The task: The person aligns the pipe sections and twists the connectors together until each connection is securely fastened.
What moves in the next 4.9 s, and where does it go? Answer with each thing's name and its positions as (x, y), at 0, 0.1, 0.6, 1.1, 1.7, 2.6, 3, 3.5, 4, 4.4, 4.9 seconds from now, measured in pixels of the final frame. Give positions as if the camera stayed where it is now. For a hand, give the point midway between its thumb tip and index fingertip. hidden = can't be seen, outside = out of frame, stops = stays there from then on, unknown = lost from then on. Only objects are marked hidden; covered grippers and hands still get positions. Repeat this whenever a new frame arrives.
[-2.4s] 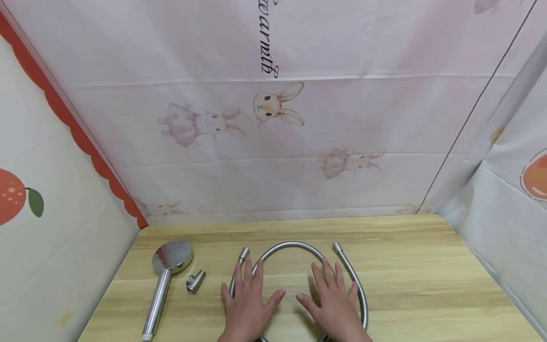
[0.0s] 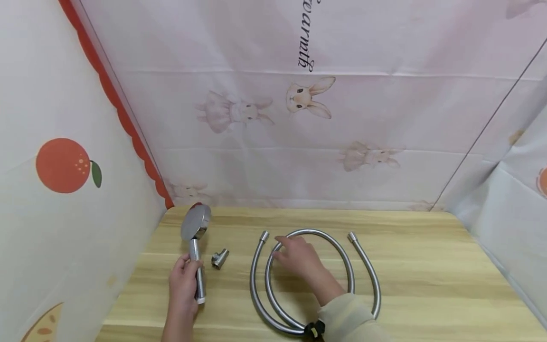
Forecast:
chrome handheld shower head: (195, 245) (196, 245) (203, 244) (220, 238) (239, 235) (256, 242) (258, 240) (252, 239) stops
flexible metal shower hose: (309, 231) (309, 231) (308, 231) (324, 235) (333, 225) (336, 214) stops
left hand: (197, 255) (199, 255) (207, 248) (222, 240) (238, 239) (259, 250) (262, 250) (262, 247) (259, 246) (265, 248) (267, 248)
right hand: (271, 245) (261, 247) (244, 269) (258, 280) (287, 265) (293, 270) (296, 268) (294, 271) (292, 276) stops

